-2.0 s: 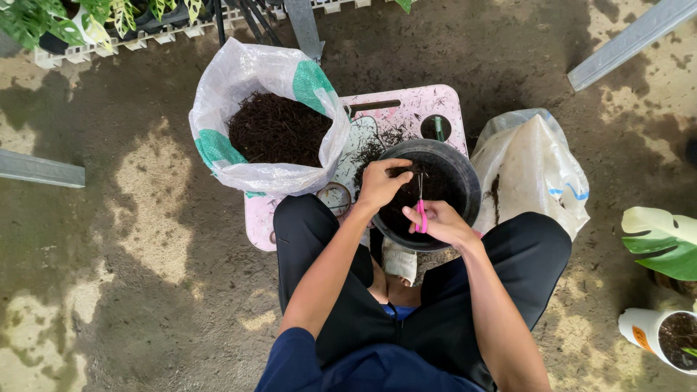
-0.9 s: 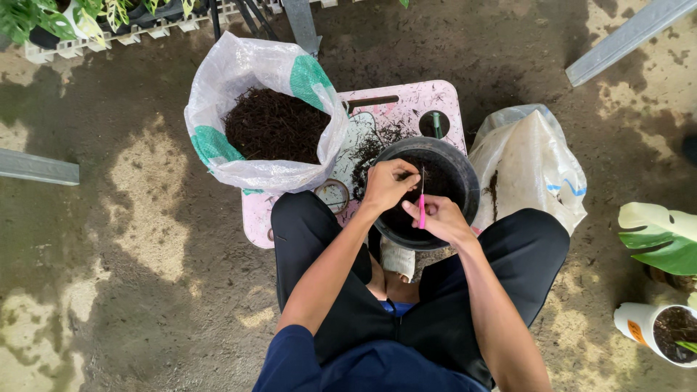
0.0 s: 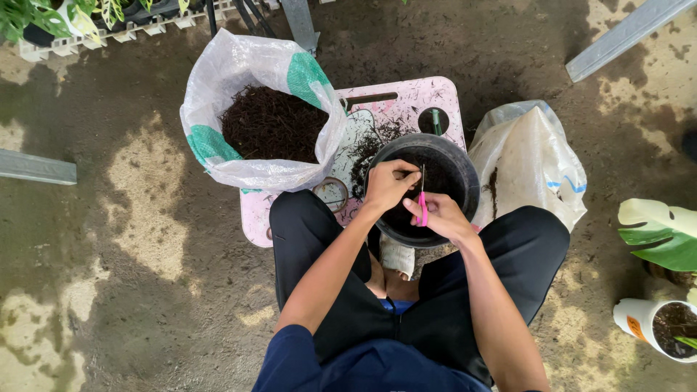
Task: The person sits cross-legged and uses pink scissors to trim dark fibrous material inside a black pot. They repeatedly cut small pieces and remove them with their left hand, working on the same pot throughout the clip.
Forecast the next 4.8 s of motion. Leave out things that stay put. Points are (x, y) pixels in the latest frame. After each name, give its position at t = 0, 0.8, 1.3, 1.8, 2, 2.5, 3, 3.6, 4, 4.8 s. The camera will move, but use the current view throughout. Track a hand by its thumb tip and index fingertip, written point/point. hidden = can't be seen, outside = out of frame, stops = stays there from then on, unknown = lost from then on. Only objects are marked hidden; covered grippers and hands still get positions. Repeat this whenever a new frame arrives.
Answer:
pink scissors: (423, 199) (420, 203) (423, 199) (432, 197) (447, 195) (447, 192) (446, 192) (446, 191) (445, 192) (436, 198)
left hand: (417, 176)/(416, 169) (411, 171)/(412, 160) (417, 179)/(417, 170) (411, 200)/(412, 157) (403, 203)/(399, 168) (404, 203)/(407, 172) (416, 200)/(410, 170) (413, 196)/(410, 176) (410, 192)/(408, 182) (413, 166)/(408, 156)
right hand: (407, 202)/(411, 211) (403, 205)/(410, 215) (406, 203)/(414, 212) (412, 213)/(423, 198) (424, 210)/(434, 188) (426, 204)/(436, 187) (425, 203)/(436, 187) (425, 203)/(436, 187) (424, 204)/(435, 187) (423, 206)/(428, 213)

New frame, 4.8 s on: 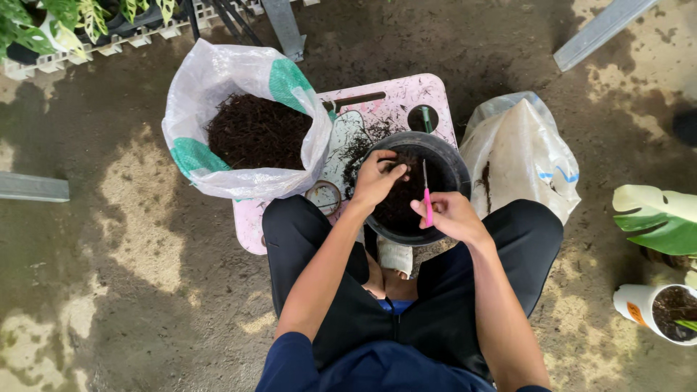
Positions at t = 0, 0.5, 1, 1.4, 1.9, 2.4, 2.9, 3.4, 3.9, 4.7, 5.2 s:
pink scissors: (427, 197) (418, 197) (415, 196) (414, 203) (418, 200) stops
clump of dark fibers: (396, 166) (403, 168) (401, 174) (395, 177) (393, 174) (401, 175) stops
left hand: (403, 166)/(397, 156) (407, 168)/(406, 163) (405, 174)/(404, 169) (401, 177)/(401, 172) (400, 173)/(400, 168) (406, 174)/(407, 170) (407, 176)/(408, 170) (409, 177)/(410, 173) (408, 182)/(409, 178) (412, 177)/(411, 171) (411, 173)/(411, 166)
right hand: (414, 205)/(420, 212) (406, 210)/(413, 211) (402, 208)/(415, 212) (400, 213)/(416, 221) (402, 206)/(415, 215) stops

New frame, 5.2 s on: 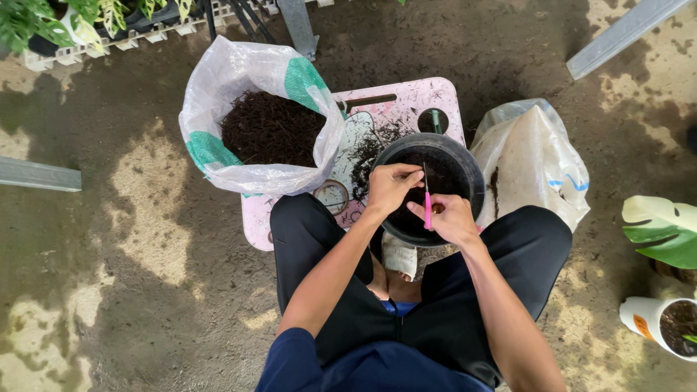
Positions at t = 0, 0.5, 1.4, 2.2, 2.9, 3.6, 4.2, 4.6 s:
pink scissors: (427, 200) (427, 200) (434, 199) (470, 193) (456, 194) stops
left hand: (420, 174)/(420, 167) (419, 174)/(420, 170) (409, 179)/(414, 167) (399, 217)/(398, 206) (408, 203)/(411, 184) (398, 212)/(392, 186) (400, 214)/(394, 181) (403, 206)/(402, 188)
right hand: (410, 209)/(423, 213) (410, 208)/(420, 211) (412, 211)/(424, 207) (456, 200)/(461, 189) (443, 206)/(448, 192) stops

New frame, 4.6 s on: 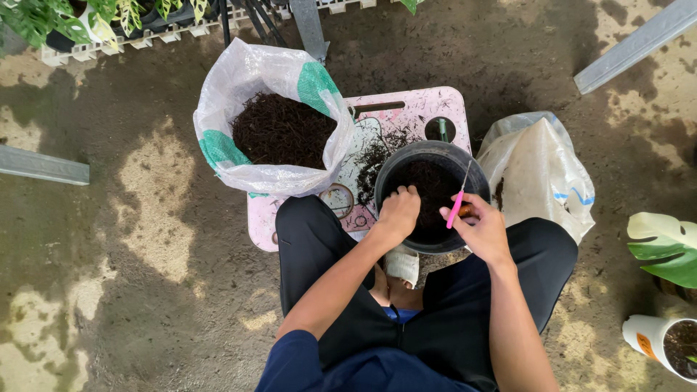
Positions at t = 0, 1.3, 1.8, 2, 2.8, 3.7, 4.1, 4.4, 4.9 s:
left hand: (408, 210)/(408, 192) (411, 201)/(416, 180) (411, 206)/(431, 181) (406, 202)/(411, 195) (403, 212)/(406, 187) (405, 204)/(408, 202) (431, 193)/(417, 193) (437, 196)/(417, 196) (421, 192)/(424, 182)

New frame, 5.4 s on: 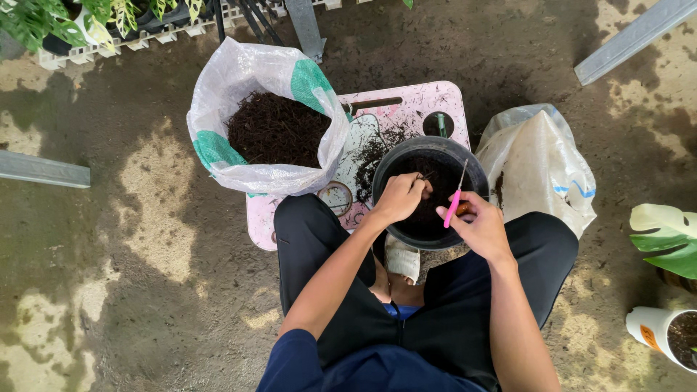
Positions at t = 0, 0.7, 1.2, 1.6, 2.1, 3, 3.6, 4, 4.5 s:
pink scissors: (456, 198) (454, 199) (445, 205) (442, 212) (446, 205) (435, 208) stops
left hand: (421, 180)/(428, 188) (429, 180)/(434, 170) (424, 176)/(430, 167) (422, 172)/(418, 169) (428, 184)/(426, 180) stops
right hand: (441, 211)/(450, 199) (440, 211)/(449, 200) (434, 219)/(439, 213) (434, 227)/(442, 220) (435, 216)/(436, 216) (424, 215)/(426, 221) (421, 215)/(422, 218) (420, 215)/(424, 223) (421, 214)/(428, 222)

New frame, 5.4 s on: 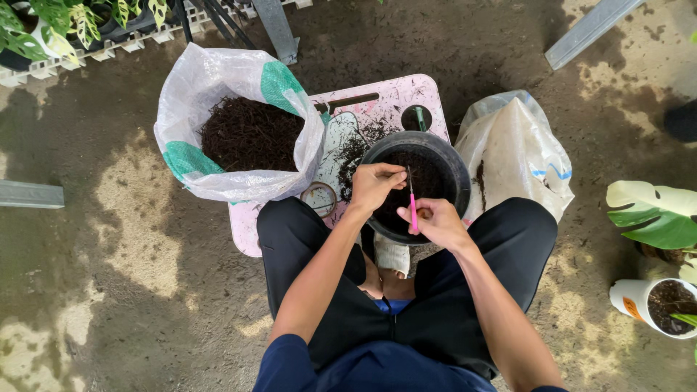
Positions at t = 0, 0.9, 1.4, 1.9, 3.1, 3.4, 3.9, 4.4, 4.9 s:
pink scissors: (413, 204) (441, 192) (422, 213) (423, 205) (440, 194) (433, 198) (414, 214) (416, 203) (418, 206)
left hand: (403, 174)/(404, 169) (392, 189)/(397, 176) (384, 189)/(384, 191) (385, 195)/(389, 188) (389, 211)/(389, 206) (395, 181)/(394, 173) (386, 158)/(388, 153) (403, 179)/(403, 179) (397, 168)/(401, 162)
right hand: (401, 212)/(407, 216) (433, 194)/(427, 203) (409, 223)/(417, 230) (409, 214)/(418, 220) (422, 201)/(425, 205) (420, 204)/(418, 208) (403, 221)/(406, 226) (404, 212)/(410, 218) (404, 212)/(408, 218)

